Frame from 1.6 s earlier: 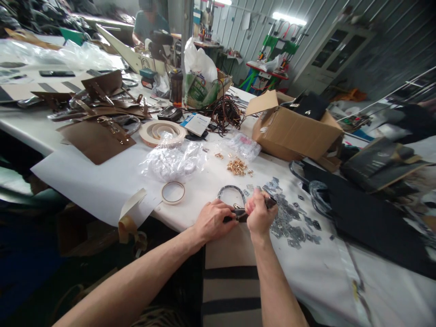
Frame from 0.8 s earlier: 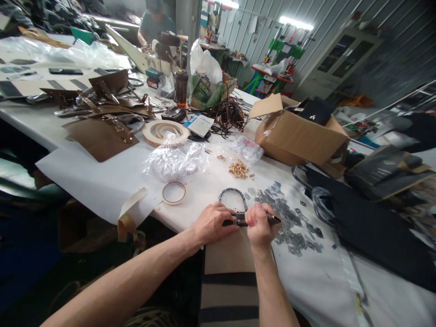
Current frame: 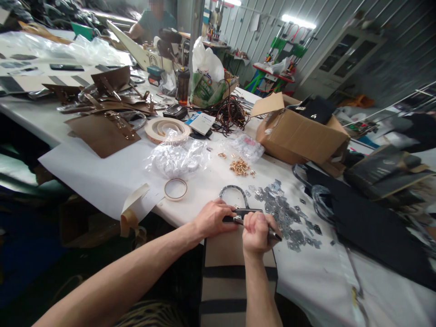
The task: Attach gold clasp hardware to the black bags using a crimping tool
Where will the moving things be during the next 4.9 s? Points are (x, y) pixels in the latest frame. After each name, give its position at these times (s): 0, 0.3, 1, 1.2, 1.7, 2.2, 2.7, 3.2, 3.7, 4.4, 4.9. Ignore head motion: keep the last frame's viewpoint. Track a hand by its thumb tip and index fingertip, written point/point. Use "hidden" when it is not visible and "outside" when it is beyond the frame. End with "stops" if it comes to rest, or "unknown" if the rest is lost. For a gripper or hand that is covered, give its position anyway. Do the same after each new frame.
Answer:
black-handled crimping tool: (262, 228) (257, 218) (256, 205) (259, 214) (264, 220) (254, 235) (238, 236) (247, 206) (234, 205) (270, 234) hidden
bag panel with tan striped backing: (230, 268) (230, 269) (228, 266) (228, 269) (232, 270) (218, 275) (223, 269) (216, 267) (225, 269) (224, 273) (218, 290)
left hand: (237, 229)/(237, 218) (238, 228)/(238, 218) (238, 229)/(237, 216) (238, 229)/(237, 217) (238, 229)/(237, 216) (217, 233)/(221, 212) (217, 231)/(219, 216) (218, 234)/(221, 208) (217, 231)/(221, 215) (216, 233)/(220, 206) (129, 193)/(130, 189)
right hand: (260, 214)/(258, 231) (259, 201)/(260, 220) (248, 186)/(252, 203) (253, 196)/(257, 215) (262, 203)/(264, 222) (253, 222)/(250, 241) (228, 222)/(226, 239) (238, 188)/(241, 207) (218, 189)/(223, 206) (264, 218)/(265, 239) unknown

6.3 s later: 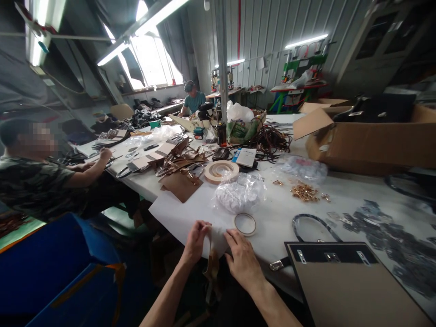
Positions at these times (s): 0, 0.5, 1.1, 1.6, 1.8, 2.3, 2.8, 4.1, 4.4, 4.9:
bag panel with tan striped backing: (351, 292) (351, 292) (351, 292) (351, 292) (351, 292) (351, 292) (378, 314) outside stops
beige tape strip: (214, 241) (256, 263) (312, 291) (335, 313) (345, 322) outside (347, 305) (324, 287) (312, 276) (283, 297)
left hand: (206, 226)/(206, 229) (254, 266)/(254, 228) (318, 309)/(330, 288) (337, 319)/outside (348, 326)/outside (352, 316)/outside (349, 303)/(357, 304) (314, 291)/(315, 251) (314, 288)/(315, 268) (289, 275)/(293, 288)
right hand: (231, 254)/(222, 233) (275, 254)/(269, 240) (323, 301)/(312, 302) (336, 317)/(322, 309) (338, 318)/(337, 321) (400, 270)/(391, 268) (366, 252)/(361, 255) (334, 291)/(321, 265) (319, 284)/(315, 288) (365, 285)/(357, 276)

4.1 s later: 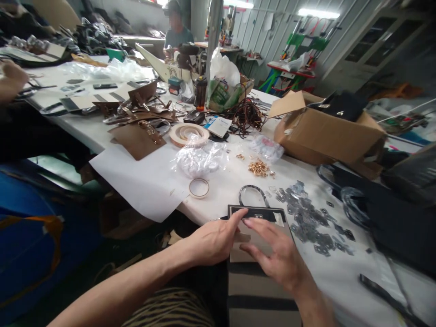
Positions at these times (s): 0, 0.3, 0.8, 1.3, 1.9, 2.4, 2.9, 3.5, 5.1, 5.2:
bag panel with tan striped backing: (258, 277) (258, 277) (258, 277) (258, 277) (268, 252) (260, 260) (256, 286) (256, 286) (270, 271) (269, 268)
beige tape strip: (241, 238) (235, 230) (207, 246) (232, 283) (236, 257) (228, 238) (233, 238) (233, 253) hidden hidden
left hand: (234, 241)/(246, 212) (235, 239)/(241, 225) (218, 230)/(219, 238) (237, 282)/(245, 288) (235, 258)/(248, 255) (224, 237)/(229, 212) (230, 246)/(242, 216) (231, 245)/(229, 253) (181, 181)/(176, 173) (184, 184)/(180, 175)
right hand: (248, 240)/(247, 222) (239, 236)/(236, 238) (271, 236)/(268, 230) (259, 218)/(256, 209) (258, 212)/(254, 209) (260, 203)/(256, 203) (234, 247)/(230, 234) (238, 258)/(233, 263) (251, 211)/(247, 208) (252, 215)/(251, 209)

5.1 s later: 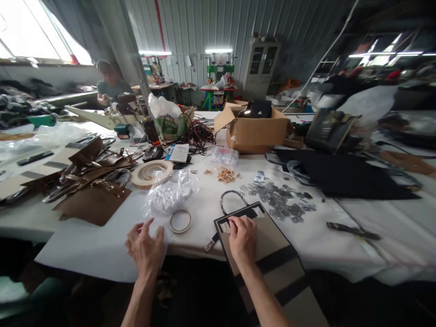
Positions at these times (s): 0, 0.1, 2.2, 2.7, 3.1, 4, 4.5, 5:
beige tape strip: hidden hidden (148, 267) (150, 254) (148, 254) (162, 236) (159, 247) (159, 247)
left hand: (160, 226)/(153, 220) (164, 227)/(157, 220) (197, 250)/(200, 238) (186, 235)/(188, 227) (189, 234)/(197, 232) (193, 229)/(196, 229) (224, 188)/(226, 178) (241, 174)/(240, 175)
right hand: (233, 221)/(229, 219) (235, 224)/(232, 218) (256, 247)/(257, 233) (194, 228)/(193, 228) (201, 236)/(197, 238) (190, 245)/(189, 246) (245, 225)/(244, 228) (252, 225)/(250, 225)

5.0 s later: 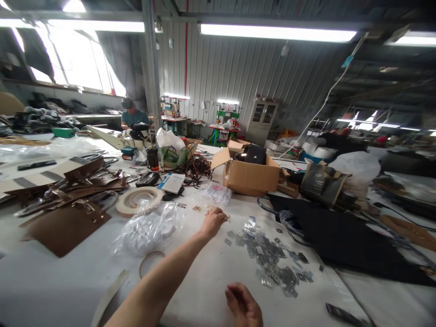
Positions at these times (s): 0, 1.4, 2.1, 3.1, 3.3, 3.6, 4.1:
gold clasp: (225, 217) (217, 302) (218, 309) (229, 320) (225, 325) outside outside
left hand: (229, 218)/(229, 219) (209, 289)/(219, 289) (213, 294)/(223, 298) outside/(233, 313) outside/(230, 317) outside/(228, 320) outside
right hand: (228, 291)/(229, 290) (222, 302)/(226, 292) (225, 309)/(222, 297) outside/(225, 316) outside outside outside

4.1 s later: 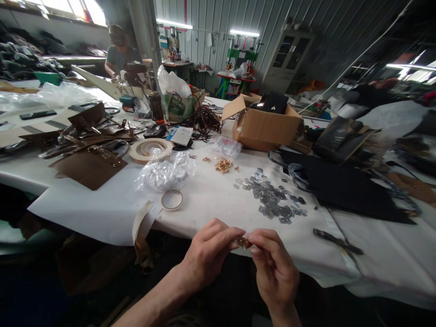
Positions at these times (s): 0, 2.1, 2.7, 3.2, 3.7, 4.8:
gold clasp: (243, 243) hidden (266, 206) (239, 223) (213, 239) (230, 204)
black bag panel with handles: (344, 189) (395, 184) (324, 218) (307, 245) (245, 256) (230, 250)
right hand: (252, 248)/(248, 244) (308, 193)/(298, 181) (319, 259)/(304, 248) (340, 212)/(331, 211) (269, 243)/(261, 230) (232, 205)/(229, 200)

